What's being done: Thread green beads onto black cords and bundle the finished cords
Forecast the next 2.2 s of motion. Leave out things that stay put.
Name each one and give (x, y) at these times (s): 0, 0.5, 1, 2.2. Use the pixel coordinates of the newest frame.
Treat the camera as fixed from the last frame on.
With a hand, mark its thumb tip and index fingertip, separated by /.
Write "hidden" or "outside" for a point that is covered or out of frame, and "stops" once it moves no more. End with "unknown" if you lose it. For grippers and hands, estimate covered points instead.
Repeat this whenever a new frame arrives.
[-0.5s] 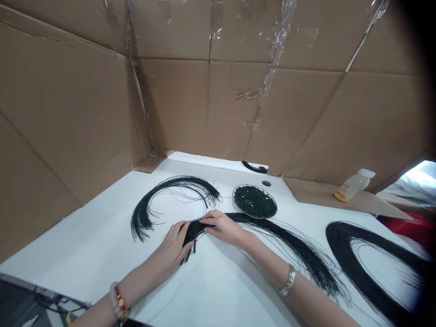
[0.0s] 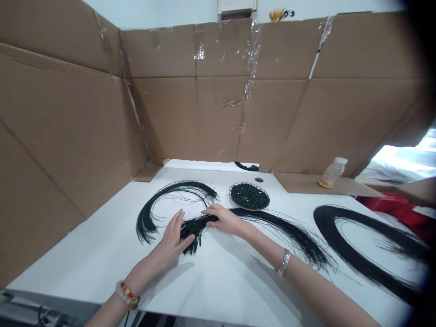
bundle of black cords with green beads: (251, 214) (252, 214) (245, 212) (238, 212)
left hand: (191, 235)/(187, 213) (188, 238)/(194, 220) (155, 225)/(161, 222) (149, 225)/(149, 230)
right hand: (204, 223)/(201, 214) (201, 220)/(200, 217) (205, 215)/(202, 216) (148, 228)/(151, 227)

